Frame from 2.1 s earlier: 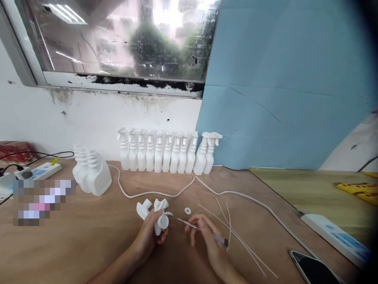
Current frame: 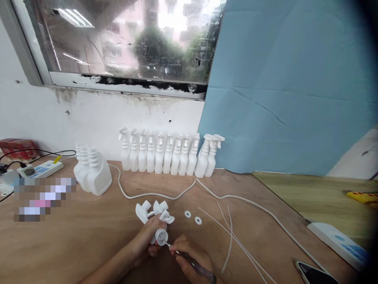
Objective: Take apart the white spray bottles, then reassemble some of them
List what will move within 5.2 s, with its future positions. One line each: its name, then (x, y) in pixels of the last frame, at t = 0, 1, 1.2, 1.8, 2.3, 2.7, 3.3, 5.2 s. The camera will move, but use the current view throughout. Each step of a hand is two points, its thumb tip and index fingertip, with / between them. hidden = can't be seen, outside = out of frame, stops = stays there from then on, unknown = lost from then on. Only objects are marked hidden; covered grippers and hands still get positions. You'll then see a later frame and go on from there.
small screwdriver: (190, 260) (217, 247) (221, 234) (235, 211) (216, 231) (220, 229) (213, 220) (283, 189)
white trigger spray head: (163, 226) (164, 226) (165, 233) (171, 256) stops
white ring washer: hidden (190, 218) (199, 223) (198, 240) stops
white plastic bottle: (126, 157) (126, 157) (126, 157) (126, 157) (126, 157) (125, 159) (129, 199) (115, 252)
white trigger spray head: (123, 134) (123, 134) (123, 134) (123, 134) (123, 134) (122, 136) (144, 142) (291, 169)
left hand: (168, 220)/(164, 227) (164, 218)/(168, 221) (165, 226)/(169, 222) (169, 252)/(163, 253) (139, 169)/(139, 169) (127, 138)/(125, 134) (134, 140)/(133, 139) (121, 212)/(130, 206)
right hand: (179, 259)/(170, 252) (202, 233)/(191, 227) (209, 218)/(200, 209) (224, 202)/(223, 220) (206, 221)/(205, 231) (209, 218)/(209, 231) (200, 209)/(197, 215) (259, 166)/(248, 162)

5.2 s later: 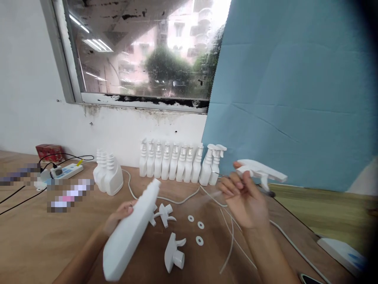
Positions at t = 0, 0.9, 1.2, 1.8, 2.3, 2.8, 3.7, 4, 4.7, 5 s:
small screwdriver: (263, 189) (235, 185) (233, 185) (225, 190) (209, 193) (181, 215) (176, 220) (175, 224) (180, 222) (173, 230)
white plastic bottle: (130, 233) (117, 182) (118, 182) (121, 180) stops
white trigger spray head: (259, 171) (220, 172) (220, 171) (216, 184) (200, 182) (159, 219) (157, 221) (157, 223) (157, 228) (158, 226)
thin plastic dip tube: (211, 196) (214, 231) (224, 235) (228, 241) (234, 242) stops
left hand: (133, 207)/(140, 204) (120, 196)/(109, 187) (118, 195)/(110, 193) (121, 194)/(114, 194) (147, 210)/(144, 207) (153, 210)/(159, 215) (154, 212)/(156, 217) (154, 215)/(156, 219) stops
right hand: (244, 171)/(237, 167) (217, 176)/(211, 177) (215, 176)/(212, 178) (211, 184)/(214, 192) (201, 189)/(200, 188) (169, 208)/(166, 209) (165, 217)/(166, 221) (165, 221)/(168, 228) (166, 220)/(169, 227) (166, 226)/(168, 231)

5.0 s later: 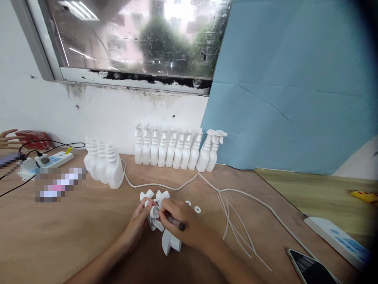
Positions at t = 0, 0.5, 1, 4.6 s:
small screwdriver: (171, 218) (171, 212) (178, 205) (272, 164)
white trigger spray head: (154, 215) (154, 210) (155, 218) (133, 210)
white trigger spray head: (139, 129) (139, 129) (139, 129) (121, 122)
left hand: (151, 202)/(153, 208) (150, 200)/(151, 206) (153, 205)/(155, 213) (139, 155)/(136, 148)
right hand: (163, 214)/(165, 220) (162, 208)/(166, 214) (168, 209)/(169, 213) (263, 158)/(253, 147)

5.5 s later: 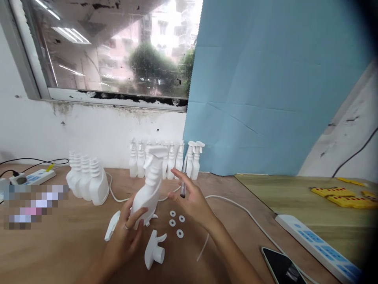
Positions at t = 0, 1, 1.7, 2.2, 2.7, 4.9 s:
small screwdriver: (184, 180) (184, 167) (201, 178) (268, 168) (246, 156) hidden
white plastic bottle: (147, 193) (158, 215) (134, 188) (121, 174) (101, 184) (98, 191)
white trigger spray head: (157, 152) (203, 186) (232, 192) (307, 173) (280, 180) hidden
thin plastic dip tube: hidden hidden (205, 208) (215, 189) (210, 201) (213, 240)
left hand: (138, 221)/(146, 208) (132, 232)/(137, 211) unknown
right hand: (168, 193)/(172, 169) (185, 187)/(179, 181) (226, 204)/(201, 185) (277, 178)/(267, 158) (256, 186)/(240, 167) unknown

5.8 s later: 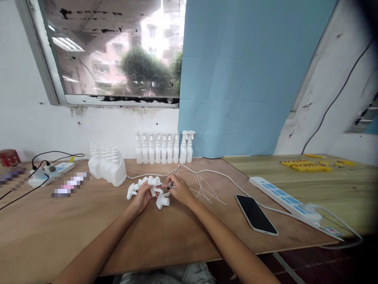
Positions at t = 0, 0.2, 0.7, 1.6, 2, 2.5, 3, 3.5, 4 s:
small screwdriver: (172, 181) (178, 181) (169, 187) (172, 187) (163, 195) (175, 186) (190, 172) (186, 185) (192, 177)
white trigger spray head: (154, 184) (153, 185) (152, 186) (151, 193) (148, 191) (150, 189) (151, 187) (149, 193) (149, 194)
white ring washer: hidden hidden hidden hidden hidden (162, 175) (177, 184) stops
left hand: (155, 185)/(156, 183) (151, 182)/(154, 184) (152, 181)/(153, 185) (154, 184)/(152, 193) (149, 180)/(150, 191) (151, 181)/(154, 184) (155, 187)/(152, 189) (152, 189)/(149, 192) (153, 191)/(147, 191)
right hand: (164, 186)/(165, 182) (175, 177)/(168, 178) (165, 189)/(162, 187) (165, 187)/(166, 190) (158, 197)/(152, 192) (168, 183)/(163, 177) (184, 170)/(179, 171) (182, 185)/(184, 186) (191, 178)/(189, 175)

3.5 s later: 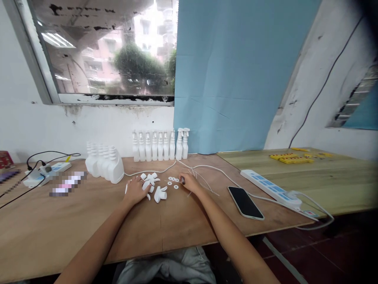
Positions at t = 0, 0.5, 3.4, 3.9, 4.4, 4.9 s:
small screwdriver: (182, 180) (188, 172) hidden (193, 182) (177, 170) (176, 161)
right hand: (178, 180)/(180, 180) (187, 173)/(185, 170) unknown

